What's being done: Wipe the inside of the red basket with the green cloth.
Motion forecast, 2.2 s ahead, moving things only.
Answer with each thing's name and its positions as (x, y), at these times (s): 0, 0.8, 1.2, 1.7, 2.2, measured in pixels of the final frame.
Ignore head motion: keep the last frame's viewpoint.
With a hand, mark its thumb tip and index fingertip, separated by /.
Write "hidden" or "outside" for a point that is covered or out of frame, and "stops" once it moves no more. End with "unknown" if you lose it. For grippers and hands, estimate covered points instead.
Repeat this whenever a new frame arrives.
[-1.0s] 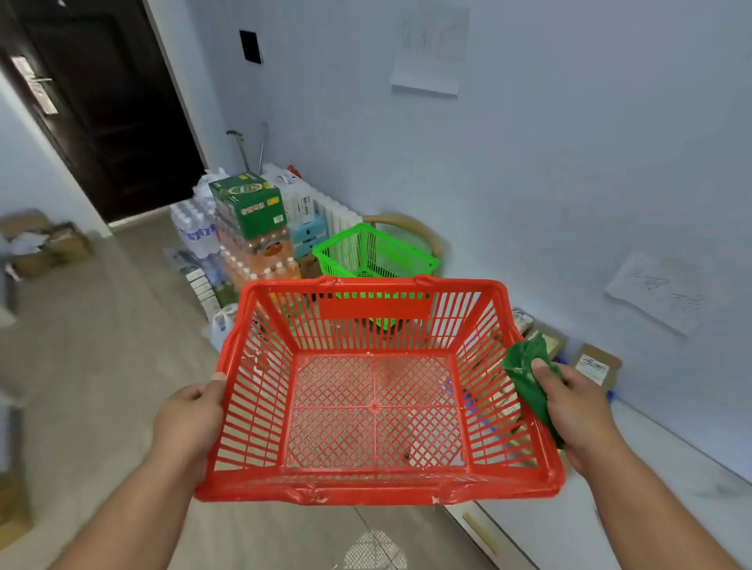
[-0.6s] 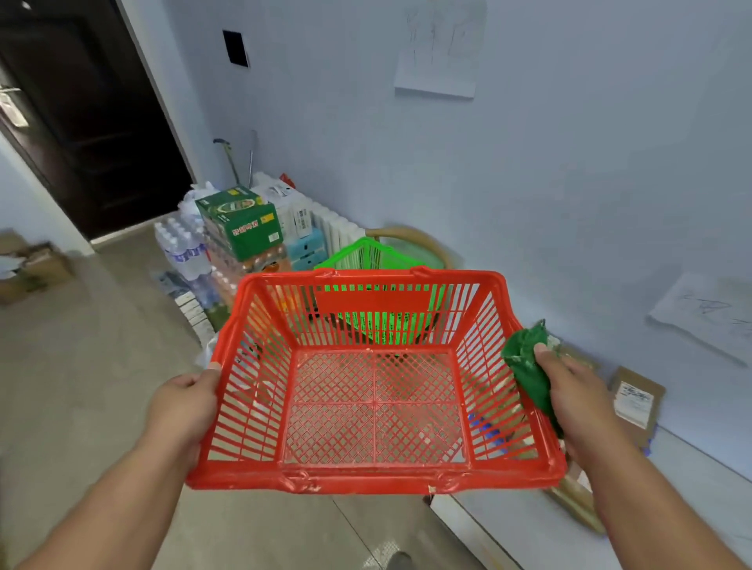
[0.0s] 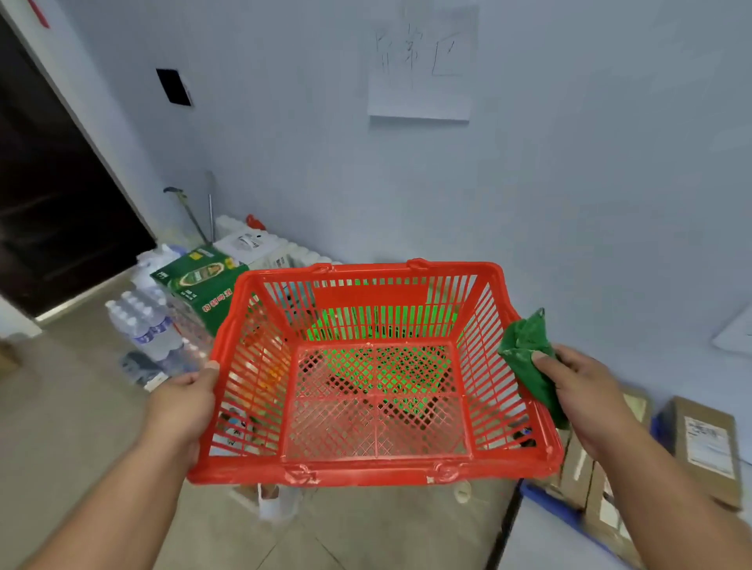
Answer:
red plastic shopping basket: (375, 381) (360, 286) (370, 278) (375, 295) (379, 318)
green cloth: (526, 351) (470, 297) (463, 290) (456, 315) (455, 335)
left hand: (219, 359)/(228, 383) (274, 252)/(276, 261) (297, 248)/(299, 256) (317, 268)/(323, 273) (324, 295)/(328, 298)
right hand: (536, 355)/(522, 351) (471, 297)/(466, 297) (462, 291)/(458, 290) (447, 316)/(456, 317) (451, 340)/(457, 338)

